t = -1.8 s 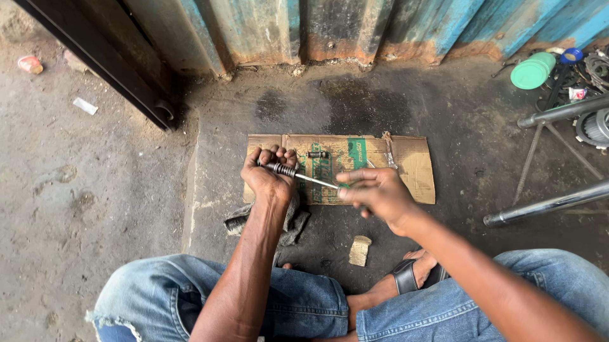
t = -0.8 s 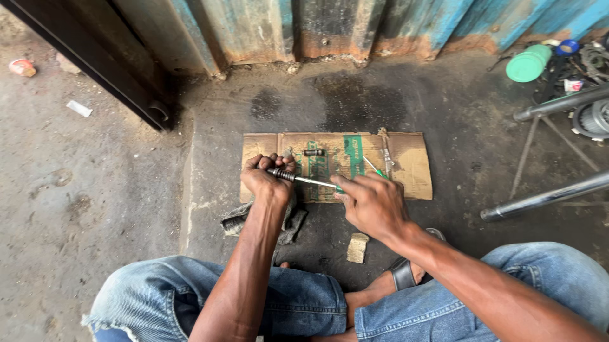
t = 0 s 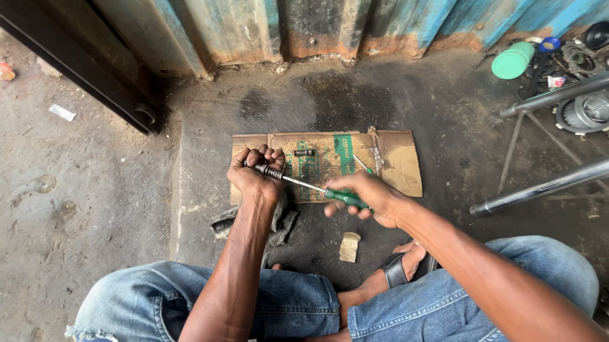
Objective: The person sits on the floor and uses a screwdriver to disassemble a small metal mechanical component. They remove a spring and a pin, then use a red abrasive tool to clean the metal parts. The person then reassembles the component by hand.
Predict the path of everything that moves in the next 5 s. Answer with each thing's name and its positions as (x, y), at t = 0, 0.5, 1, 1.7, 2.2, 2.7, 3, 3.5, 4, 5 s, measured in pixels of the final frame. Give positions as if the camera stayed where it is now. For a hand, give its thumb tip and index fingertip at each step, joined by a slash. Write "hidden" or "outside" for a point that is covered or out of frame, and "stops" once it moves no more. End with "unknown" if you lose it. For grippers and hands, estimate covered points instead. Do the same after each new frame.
large green-handled screwdriver: (327, 193) (325, 184) (323, 181) (323, 166) (327, 159) (324, 157) (320, 152) (328, 155) (323, 152) (331, 148)
metal pin with coil spring: (272, 172) (272, 172) (273, 170) (276, 152) (276, 147) (277, 144) (279, 144) (277, 141) (276, 138) (280, 142)
dark metal cylindrical housing: (257, 167) (257, 168) (259, 165) (263, 148) (262, 141) (263, 140) (264, 138) (262, 136) (262, 134) (265, 139)
left hand: (245, 152)/(251, 166) (244, 154)/(250, 166) (245, 152)/(250, 162) (246, 131)/(251, 143) (247, 126)/(251, 140) (248, 126)/(253, 138) (247, 124)/(253, 137) (244, 122)/(250, 134) (243, 120)/(249, 133) (245, 126)/(251, 137)
right hand: (330, 185)/(325, 192) (324, 194)/(321, 179) (321, 192)/(320, 178) (327, 175)/(323, 163) (332, 162)/(331, 164) (328, 161)/(328, 164) (323, 158)/(328, 155) (335, 143)/(325, 148) (332, 158)/(328, 151) (336, 157)/(342, 149)

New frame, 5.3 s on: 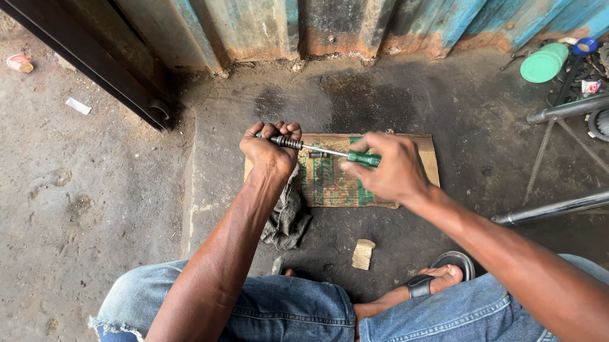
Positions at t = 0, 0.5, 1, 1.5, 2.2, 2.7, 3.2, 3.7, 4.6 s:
large green-handled screwdriver: (348, 155) (352, 154) (354, 147) (353, 133) (349, 164) (342, 183) (354, 165) (355, 164) (350, 163)
metal pin with coil spring: (293, 143) (297, 144) (302, 139) (301, 126) (301, 153) (292, 160) (301, 155) (305, 153) (301, 150)
dark metal cylindrical housing: (278, 140) (281, 139) (287, 136) (287, 124) (287, 147) (278, 155) (287, 149) (290, 148) (286, 145)
left hand: (259, 125)/(264, 137) (264, 123)/(270, 137) (270, 121)/(275, 134) (266, 113)/(273, 121) (269, 131)/(274, 145) (259, 135)/(265, 153) (272, 134)/(276, 148) (273, 133)/(277, 146) (271, 127)/(275, 144)
right hand: (344, 165)/(353, 157) (349, 164)/(353, 148) (356, 157)/(359, 144) (354, 128)/(358, 138) (353, 168)/(350, 163) (349, 176)/(337, 191) (354, 173)/(359, 162) (354, 172)/(355, 158) (354, 169)/(354, 158)

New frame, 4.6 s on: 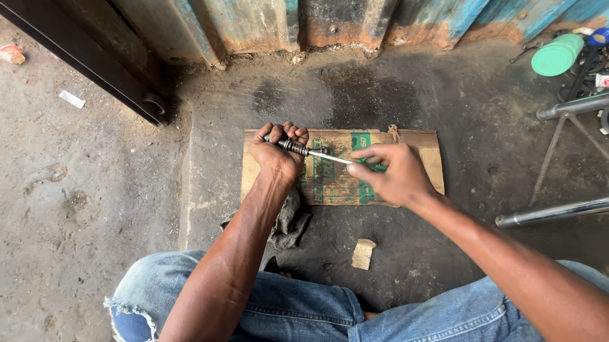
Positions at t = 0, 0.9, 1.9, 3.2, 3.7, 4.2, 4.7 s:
large green-handled screwdriver: (350, 163) (348, 170) (355, 168) (357, 166) (361, 153) (378, 140) (367, 150)
metal pin with coil spring: (299, 149) (296, 148) (301, 151) (302, 153) (325, 159) (347, 147) (353, 150)
dark metal cylindrical housing: (284, 143) (281, 143) (286, 146) (284, 145) (301, 147) (321, 152) (334, 144)
left hand: (268, 125)/(272, 143) (264, 125)/(269, 141) (268, 126)/(273, 144) (264, 125)/(271, 141) (275, 123)/(290, 142) (326, 141)/(329, 140) (353, 155)/(340, 149)
right hand: (354, 170)/(354, 158) (351, 179)/(346, 179) (365, 165)/(360, 169) (357, 174)/(360, 166) (344, 168)/(342, 162) (360, 158)/(360, 149) (354, 164)/(356, 155)

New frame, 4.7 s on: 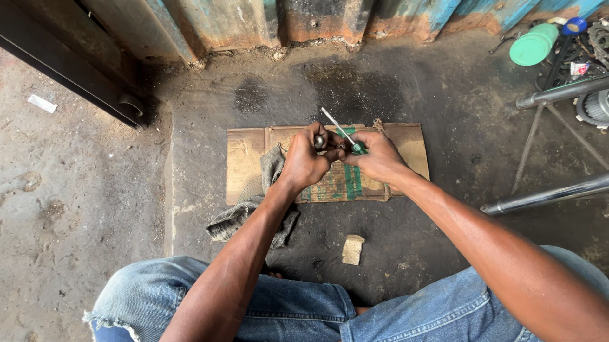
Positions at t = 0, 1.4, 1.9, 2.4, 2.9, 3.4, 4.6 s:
large green-handled screwdriver: (354, 145) (361, 145) (353, 157) (353, 142) (366, 130) (360, 131) (390, 155)
metal pin with coil spring: (340, 146) (347, 164) (344, 160) (340, 155) (329, 142) (328, 141) (314, 140)
dark metal cylindrical housing: (320, 141) hidden hidden hidden hidden hidden (320, 172)
left hand: (340, 151)/(326, 146) (333, 176)/(329, 162) (323, 168)/(317, 160) (335, 166)/(333, 144) (334, 151)/(329, 143) (332, 149)/(328, 145) (304, 132)/(312, 128)
right hand: (341, 160)/(342, 151) (359, 155)/(362, 136) (354, 172)/(357, 156) (356, 157)/(362, 158) (364, 136)/(368, 139) (363, 144)/(371, 148) (405, 166)/(411, 166)

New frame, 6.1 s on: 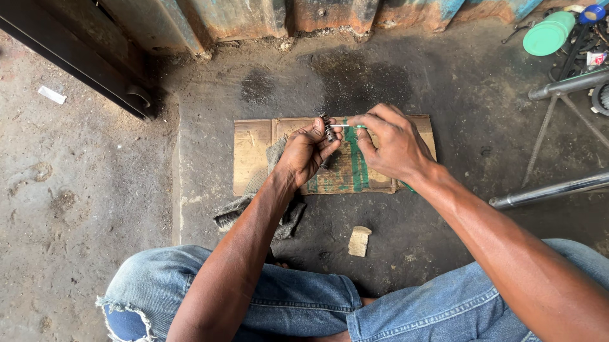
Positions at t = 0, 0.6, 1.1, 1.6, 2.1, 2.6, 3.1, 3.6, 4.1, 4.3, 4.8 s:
small green-handled screwdriver: (356, 126) (354, 128) (359, 131) (361, 131) (371, 131) (365, 136) (392, 141) (369, 131) (368, 127) (384, 125) (362, 121)
metal pin with coil spring: (329, 130) (334, 134) (340, 141) (341, 143) (338, 129) (340, 132) (341, 132) (345, 140) (349, 148) (322, 136) (332, 132)
left hand: (316, 118)/(334, 123) (322, 120)/(337, 123) (332, 126)/(344, 129) (333, 126)/(344, 130) (323, 120)/(331, 119) (325, 122)/(332, 123) (335, 131)/(342, 139) (343, 137)/(349, 148) (347, 146)/(353, 157) (322, 131)/(328, 137) (327, 133)/(340, 129)
right hand: (360, 133)/(352, 124) (358, 135)/(352, 126) (362, 137)/(355, 130) (366, 136)/(358, 132) (346, 147)/(354, 139) (351, 145)/(354, 140) (387, 151)/(389, 144) (350, 142)/(348, 134) (372, 138)/(366, 133) (376, 130)/(379, 124) (359, 127)/(359, 119)

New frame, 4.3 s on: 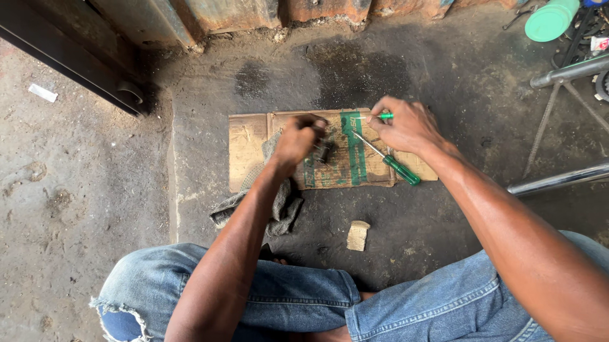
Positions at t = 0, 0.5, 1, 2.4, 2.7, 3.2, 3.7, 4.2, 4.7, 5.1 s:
small green-handled screwdriver: (382, 117) (359, 113) (358, 115) (355, 122) (350, 117) (364, 121) (381, 124) (310, 81) (364, 108) (367, 121)
metal pin with coil spring: (319, 129) (328, 125) (330, 133) (336, 145) (335, 138) (338, 142) (309, 132) (295, 130) (311, 127) (328, 130)
left hand: (318, 124)/(324, 131) (323, 126)/(336, 122) (326, 125)/(338, 122) (335, 130)/(344, 131) (330, 121)/(339, 123) (336, 127)/(343, 123) (305, 115)/(308, 118) (280, 116)/(286, 115) (300, 114)/(303, 109) (312, 122)/(318, 117)
right hand: (374, 122)/(376, 116) (355, 119)/(356, 111) (356, 121)/(355, 113) (361, 125)/(360, 117) (356, 124)/(352, 114) (361, 124)/(359, 121) (370, 133)/(371, 129) (305, 94)/(308, 90) (362, 118)/(363, 118) (348, 140)/(350, 130)

